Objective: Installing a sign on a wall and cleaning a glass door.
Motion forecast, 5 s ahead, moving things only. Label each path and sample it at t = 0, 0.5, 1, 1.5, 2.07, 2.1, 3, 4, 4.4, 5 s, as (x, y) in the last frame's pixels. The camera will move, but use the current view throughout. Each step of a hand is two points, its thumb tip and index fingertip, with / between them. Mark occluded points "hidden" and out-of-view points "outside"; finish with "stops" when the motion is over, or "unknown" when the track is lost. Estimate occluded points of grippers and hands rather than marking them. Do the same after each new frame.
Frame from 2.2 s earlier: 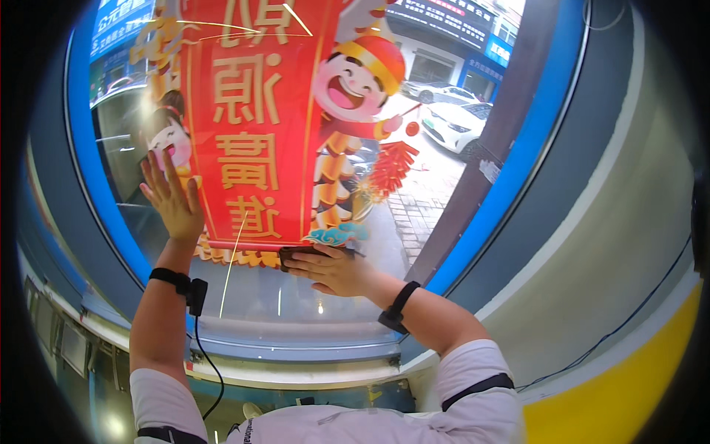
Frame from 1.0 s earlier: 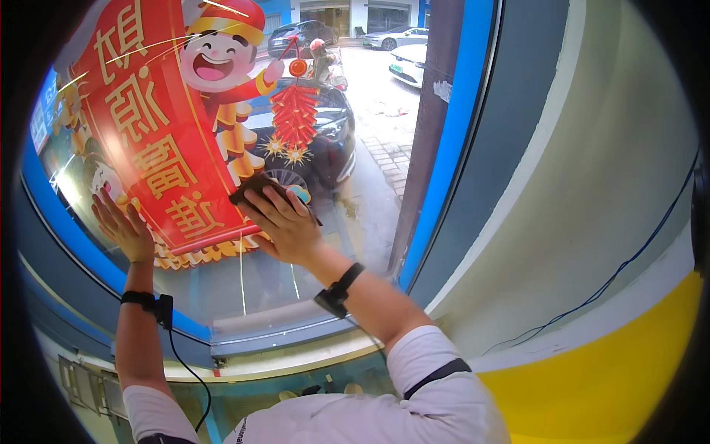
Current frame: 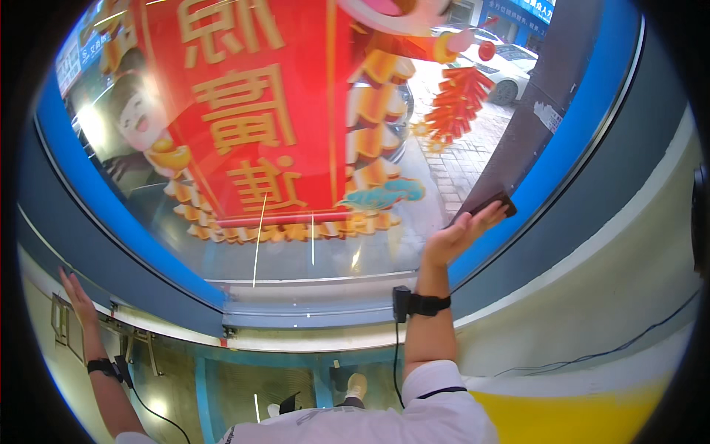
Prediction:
dark brown cleaning cloth: (490, 206) (139, 220) (434, 121) (148, 215) hidden hidden (89, 87) (205, 294) (202, 170) (158, 261)
left hand: (71, 278)/(60, 267) (91, 263)/(79, 259) (84, 262)/(74, 265) (90, 262)/(74, 265) (105, 265)/(82, 263) (105, 264)/(81, 262) (104, 269)/(79, 266) (156, 302)/(147, 301) stops
right hand: (469, 213)/(496, 199) (142, 244)/(127, 224) (400, 119)/(446, 88) (168, 236)/(157, 217) unknown

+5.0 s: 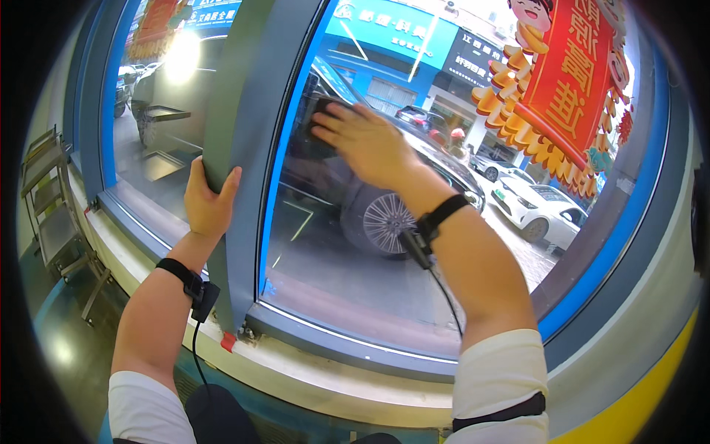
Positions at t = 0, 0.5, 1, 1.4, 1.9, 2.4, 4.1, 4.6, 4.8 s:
dark brown cleaning cloth: (331, 117) (605, 192) (374, 170) (580, 274) (580, 193) (597, 173) (563, 324) (451, 173) (519, 228)
left hand: (234, 168)/(218, 160) (233, 168)/(216, 161) (221, 165)/(201, 157) (204, 162)/(193, 156) (202, 160)/(191, 153) (175, 158)/(177, 142) unknown
right hand: (349, 140)/(325, 119) (580, 186)/(594, 175) (383, 210)/(371, 179) (568, 269)/(581, 262) (544, 199)/(558, 185) (572, 183)/(588, 171) (564, 309)/(571, 311) (442, 197)/(448, 169) (495, 249)/(507, 230)

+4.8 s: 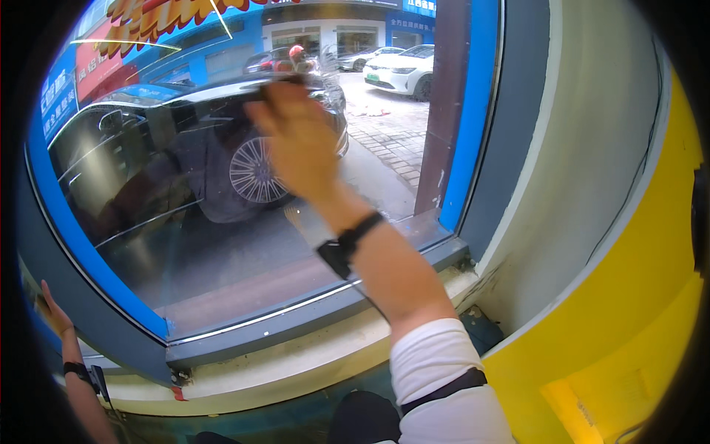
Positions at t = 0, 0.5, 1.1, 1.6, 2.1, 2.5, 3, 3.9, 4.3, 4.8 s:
dark brown cleaning cloth: (283, 91) (407, 130) (184, 199) (451, 187) (124, 211) (114, 207) (71, 212) (143, 31) (141, 235) (178, 142)
left hand: (44, 288)/(40, 278) (50, 283)/(50, 282) (49, 280)/(51, 283) (49, 280)/(50, 281) (50, 271)/(51, 280) (52, 271)/(51, 281) (52, 269)/(52, 280) (54, 269)/(52, 277) (51, 276)/(50, 281) (50, 273)/(49, 281)
right hand: (272, 137)/(263, 106) (377, 144)/(404, 120) (195, 236)/(171, 217) (455, 174)/(472, 171) (154, 218)/(129, 210) (131, 232)/(114, 220) (92, 236)/(69, 227) (153, 58)/(130, 37) (165, 268)/(146, 253) (198, 193)/(184, 175)

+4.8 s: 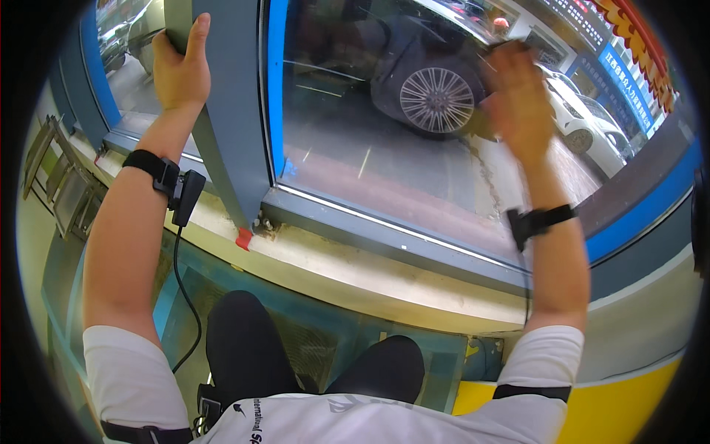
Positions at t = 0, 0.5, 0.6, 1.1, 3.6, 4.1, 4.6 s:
dark brown cleaning cloth: (508, 55) (405, 203) (408, 219) (596, 118) (585, 241) (569, 259) (584, 147)
right hand: (485, 104)/(488, 81) (404, 224)/(399, 194) (399, 244)/(390, 217) (559, 113)/(588, 101) (577, 228)/(586, 232) (559, 248)/(571, 255) (549, 150)/(583, 143)

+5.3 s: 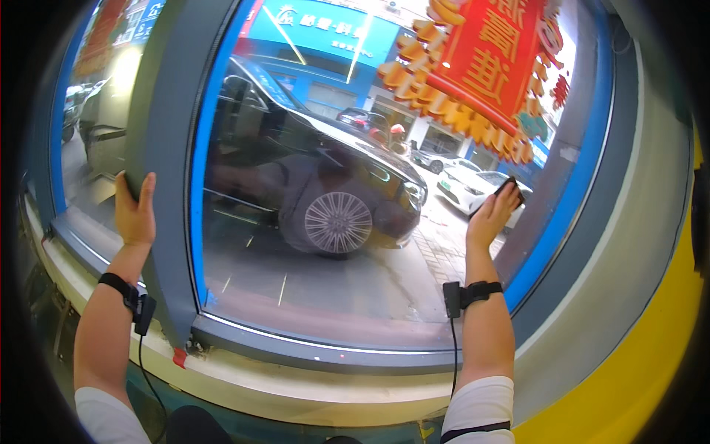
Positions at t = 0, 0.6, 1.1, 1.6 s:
dark brown cleaning cloth: (507, 192) (271, 168) outside outside
left hand: (144, 176)/(130, 173) (163, 180)/(144, 175) (151, 223)/(138, 202) outside
right hand: (484, 194)/(504, 181) (286, 195)/(259, 174) outside outside

